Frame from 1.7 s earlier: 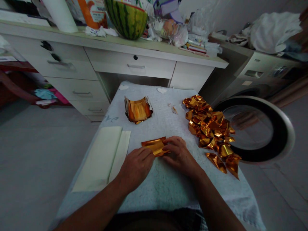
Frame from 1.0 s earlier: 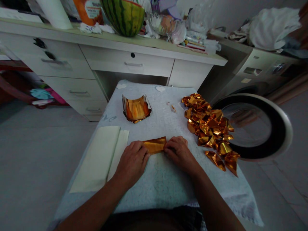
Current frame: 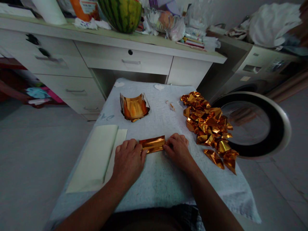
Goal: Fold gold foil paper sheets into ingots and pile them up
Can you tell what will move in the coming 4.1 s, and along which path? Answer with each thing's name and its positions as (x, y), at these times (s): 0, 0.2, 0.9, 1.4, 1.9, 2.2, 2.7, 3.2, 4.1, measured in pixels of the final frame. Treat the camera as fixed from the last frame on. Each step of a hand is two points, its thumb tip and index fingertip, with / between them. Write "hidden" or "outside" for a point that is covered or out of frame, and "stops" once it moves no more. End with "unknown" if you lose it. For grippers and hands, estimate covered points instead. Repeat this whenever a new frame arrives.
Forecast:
left hand: (145, 149)/(141, 151) (144, 149)/(140, 151) (144, 149)/(140, 152) (143, 149)/(140, 149) (143, 153)/(150, 152) (142, 159)/(151, 154) (139, 161)/(147, 154) (141, 160)/(149, 155) (142, 160)/(150, 154)
right hand: (164, 146)/(166, 149) (164, 146)/(166, 148) (164, 146)/(167, 147) (165, 145)/(164, 144) (157, 147)/(158, 149) (153, 149)/(157, 146) (150, 149)/(157, 145) (155, 148)/(158, 143) (169, 146)/(168, 138)

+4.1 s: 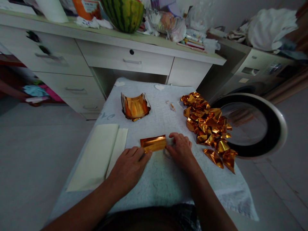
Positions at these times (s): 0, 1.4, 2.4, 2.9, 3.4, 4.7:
gold foil paper sheet: (154, 143) (153, 144) (157, 140) (158, 145) (163, 139) (158, 143)
left hand: (143, 159)/(150, 153) (133, 155)/(133, 154) (148, 144)/(147, 146) (152, 139)/(151, 134) (148, 145)/(149, 140) (149, 140)/(144, 132)
right hand: (169, 145)/(169, 138) (160, 149)/(158, 149) (167, 144)/(168, 139) (170, 141)/(170, 141) (174, 137)/(174, 139) (171, 138)/(174, 137)

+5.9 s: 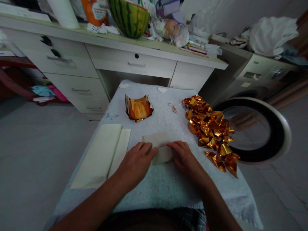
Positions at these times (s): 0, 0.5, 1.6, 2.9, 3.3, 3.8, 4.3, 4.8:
gold foil paper sheet: (158, 148) (157, 147) (154, 145) stops
left hand: (149, 156)/(157, 150) (151, 159)/(157, 151) (147, 149)/(146, 141) (146, 147)/(147, 141) (145, 148)/(147, 139) (145, 148)/(149, 138) (145, 146)/(142, 143) (145, 146)/(145, 142)
right hand: (177, 158)/(166, 146) (165, 159)/(161, 158) (164, 147)/(163, 148) (161, 147)/(163, 148) (160, 147)/(163, 148) (160, 146)/(163, 148) stops

